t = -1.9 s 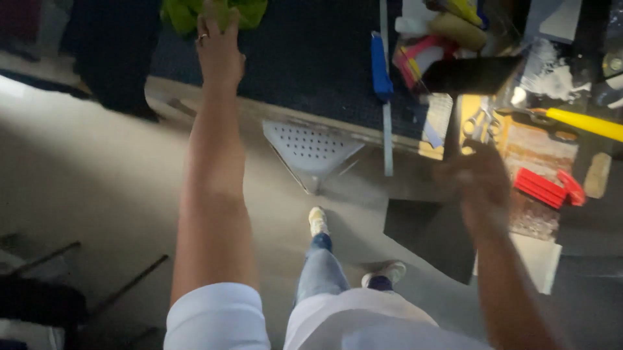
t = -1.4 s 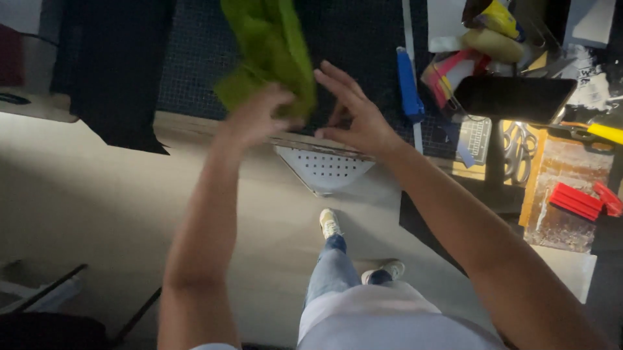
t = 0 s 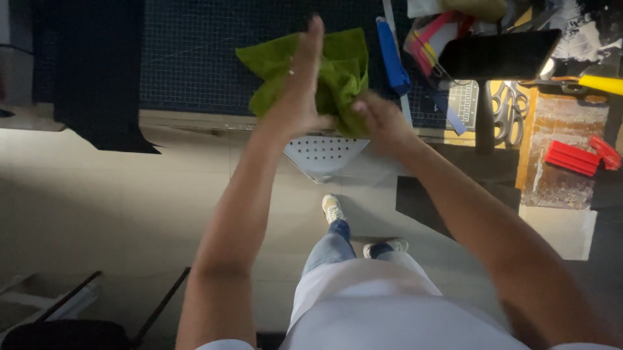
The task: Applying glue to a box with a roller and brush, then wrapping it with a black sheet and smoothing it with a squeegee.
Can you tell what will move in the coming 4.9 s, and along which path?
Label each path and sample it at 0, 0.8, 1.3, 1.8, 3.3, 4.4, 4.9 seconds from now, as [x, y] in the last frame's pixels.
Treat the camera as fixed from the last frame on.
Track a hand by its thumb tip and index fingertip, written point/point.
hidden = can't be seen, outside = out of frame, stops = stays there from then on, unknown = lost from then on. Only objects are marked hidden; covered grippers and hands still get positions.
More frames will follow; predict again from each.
green cloth: [319, 76] [307, 77] [310, 81] hidden [364, 95] stops
black sheet: [443, 206] [443, 206] [443, 206] [443, 206] [443, 206] [462, 207] [459, 206]
left hand: [339, 129]/[311, 24] [319, 91]/[322, 75] [306, 64]/[311, 67] unknown
right hand: [357, 106]/[358, 116] [341, 72]/[340, 61] [307, 94]/[308, 72] [609, 100]/outside outside outside outside

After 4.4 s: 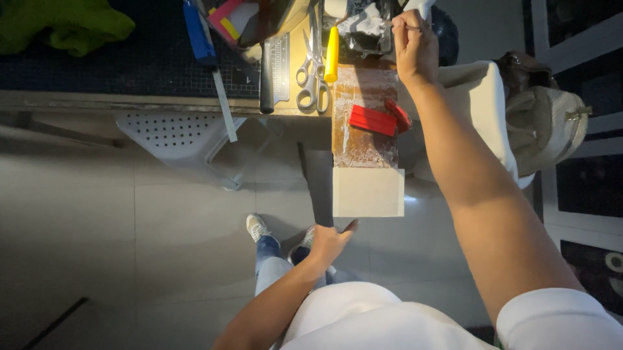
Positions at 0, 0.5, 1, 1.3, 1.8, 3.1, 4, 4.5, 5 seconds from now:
thin glue brush: [397, 21] [397, 28] [457, 183] [368, 218] [354, 207] [348, 220] hidden hidden hidden
left hand: [358, 221]/[344, 217] [357, 220]/[339, 199] [354, 220]/[327, 198] [358, 216]/[336, 207] [355, 219]/[329, 204] [352, 222]/[329, 200] [348, 225]/[335, 214] [349, 230]/[337, 226] [347, 225]/[326, 206]
right hand: [404, 21]/[398, 26] [414, 19]/[411, 23] [449, 179]/[440, 183] [369, 222]/[366, 222] [354, 211]/[356, 214] [350, 229]/[356, 241] [411, 71]/[406, 77] unknown

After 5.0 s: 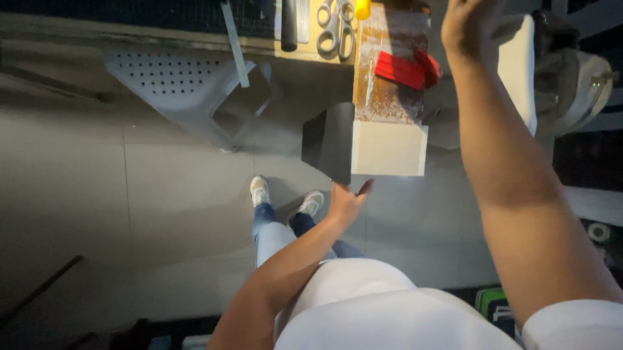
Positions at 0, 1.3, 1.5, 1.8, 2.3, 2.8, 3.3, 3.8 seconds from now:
thin glue brush: hidden [389, 170] [402, 193] [391, 201] [394, 200] [395, 195] [403, 185] [392, 162]

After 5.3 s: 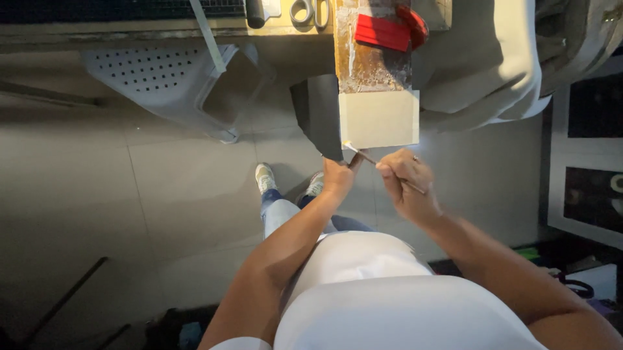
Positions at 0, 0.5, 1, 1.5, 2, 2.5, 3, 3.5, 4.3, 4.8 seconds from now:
thin glue brush: [386, 168] [398, 79] outside outside [473, 116] [468, 122] [463, 144] [463, 154] [464, 165] [475, 155]
left hand: [365, 153]/[345, 134] [365, 152]/[346, 137] [367, 149]/[353, 135] [374, 149]/[357, 133] [380, 151]/[354, 134] [383, 151]/[354, 131] [378, 151]/[353, 131] [378, 150]/[352, 131] [374, 155]/[347, 136] [377, 151]/[352, 131]
right hand: [383, 165]/[387, 177] outside outside outside [489, 115]/[476, 120] [471, 121]/[460, 127] [466, 142]/[458, 146] [463, 150]/[457, 154] [470, 161]/[462, 167] [474, 155]/[465, 158]

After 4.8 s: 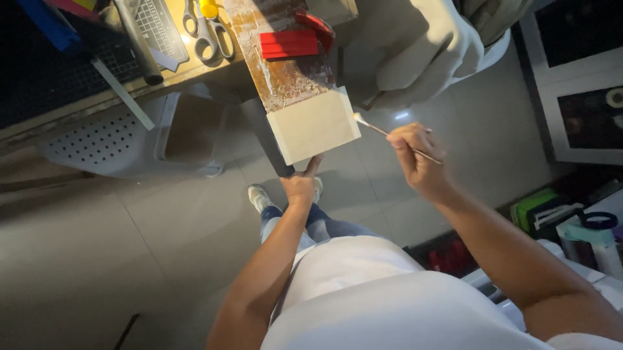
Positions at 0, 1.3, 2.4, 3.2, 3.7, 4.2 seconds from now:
thin glue brush: [397, 140] [385, 115] [385, 106] [400, 150] [397, 151] [390, 140]
right hand: [396, 141]/[391, 145] [384, 114]/[380, 120] [385, 97]/[381, 108] [399, 143]/[397, 153] [399, 149]/[395, 155] [387, 133]/[385, 142]

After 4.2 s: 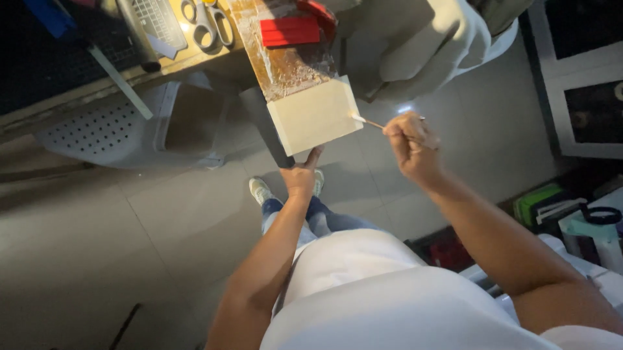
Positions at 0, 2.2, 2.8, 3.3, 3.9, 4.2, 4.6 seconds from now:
black sheet: [265, 126] [184, 149] [366, 76] [334, 108] stops
left hand: [326, 145]/[296, 132] [270, 224]/[257, 214] [324, 147]/[316, 125] [272, 137]/[272, 129] [274, 131]/[270, 128] [277, 130]/[270, 127] [281, 130]/[271, 129]
right hand: [390, 123]/[388, 132] outside [427, 95]/[402, 116] [389, 91]/[395, 99] [388, 93]/[393, 101] [386, 94]/[391, 101] [388, 98]/[394, 103]

